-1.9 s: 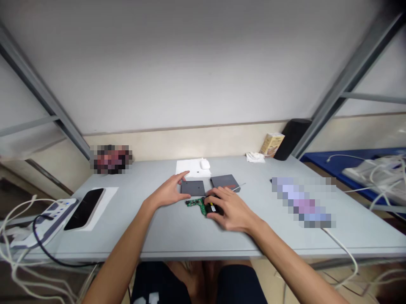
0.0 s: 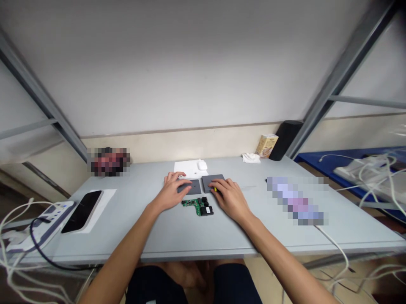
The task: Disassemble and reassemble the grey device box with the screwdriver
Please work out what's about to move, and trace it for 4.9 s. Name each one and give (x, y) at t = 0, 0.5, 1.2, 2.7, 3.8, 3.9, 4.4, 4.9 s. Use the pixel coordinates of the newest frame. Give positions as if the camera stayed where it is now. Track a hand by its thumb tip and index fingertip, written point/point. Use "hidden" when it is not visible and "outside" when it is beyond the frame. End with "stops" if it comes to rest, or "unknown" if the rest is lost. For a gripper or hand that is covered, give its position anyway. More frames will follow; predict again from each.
left hand: (190, 188)/(193, 186) (182, 181)/(185, 177) stops

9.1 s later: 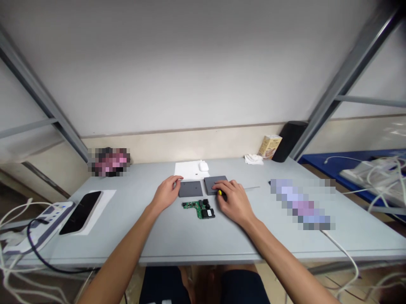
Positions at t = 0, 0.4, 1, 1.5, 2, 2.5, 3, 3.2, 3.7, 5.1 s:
green circuit board: (199, 208) (199, 208) (199, 208) (199, 208) (199, 208) (199, 209) (199, 184) (193, 186) (194, 188) (197, 187)
black and yellow screwdriver: (226, 193) (225, 192) (226, 193) (226, 193) (226, 192) (216, 207) (212, 181) (204, 183) (207, 186) (222, 166)
left hand: (179, 180)/(184, 180) (180, 181)/(184, 180) (182, 182)/(184, 182) (181, 182)/(184, 183) (178, 180)/(183, 180) (176, 178)/(178, 181) (176, 180)/(179, 185) (176, 181)/(179, 185) (178, 185)/(180, 186) (203, 194)/(204, 184)
right hand: (221, 194)/(213, 190) (220, 194)/(213, 189) (219, 193)/(212, 189) (219, 193)/(212, 189) (219, 192)/(213, 190) (201, 219)/(202, 207) (200, 192)/(200, 187) (194, 192)/(195, 187) (196, 195)/(196, 190) (223, 158)/(222, 160)

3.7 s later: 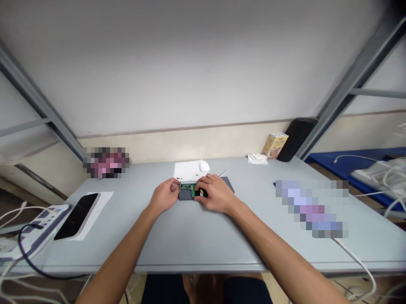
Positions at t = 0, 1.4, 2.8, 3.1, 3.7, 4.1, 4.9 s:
black and yellow screwdriver: (207, 188) (223, 168) (215, 169) (214, 168) (215, 168) (216, 167) (211, 172)
left hand: (177, 187)/(178, 188) (203, 196)/(204, 186) (192, 178)/(193, 175) (193, 174)/(194, 175) (194, 172)/(195, 175) (195, 177)/(197, 180) (202, 199)/(203, 184)
right hand: (195, 197)/(196, 192) (224, 159)/(222, 161) (218, 161)/(217, 165) (219, 160)/(218, 164) (221, 159)/(218, 163) (221, 159)/(223, 158) (212, 167)/(212, 160)

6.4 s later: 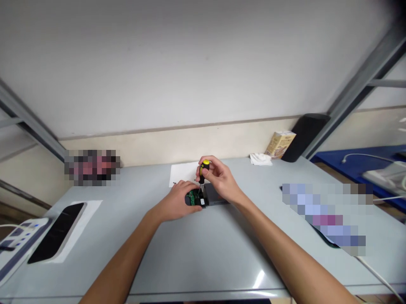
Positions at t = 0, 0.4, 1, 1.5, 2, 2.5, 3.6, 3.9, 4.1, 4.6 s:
black and yellow screwdriver: (204, 175) (200, 177) (201, 177) (204, 178) (209, 174) (209, 172) (214, 171) stops
left hand: (202, 209)/(202, 192) (202, 208)/(203, 191) (202, 208)/(202, 190) (201, 208)/(203, 190) (196, 203)/(198, 188) (187, 199)/(192, 196) (195, 193)/(193, 199) (196, 192)/(195, 197) stops
right hand: (202, 169)/(200, 166) (197, 175)/(195, 173) (200, 170)/(197, 171) (196, 174)/(203, 175) (200, 170)/(206, 172) (201, 169)/(207, 170) (212, 159)/(219, 162) (214, 158)/(220, 161) stops

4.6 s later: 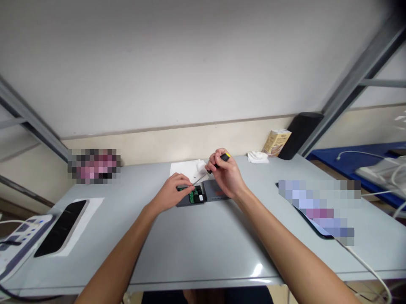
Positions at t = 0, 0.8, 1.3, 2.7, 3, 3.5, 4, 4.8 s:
black and yellow screwdriver: (213, 167) (212, 166) (210, 169) (203, 172) stops
left hand: (194, 187)/(193, 191) (194, 189)/(195, 193) (199, 199)/(199, 183) (199, 203)/(200, 191) (199, 203)/(199, 190) (177, 189)/(180, 190) stops
right hand: (213, 154)/(220, 158) (208, 156)/(214, 157) (213, 154)/(204, 158) (197, 165)/(197, 173) (204, 160)/(197, 168) (201, 163)/(198, 171) (205, 159)/(197, 166) (203, 160)/(200, 167)

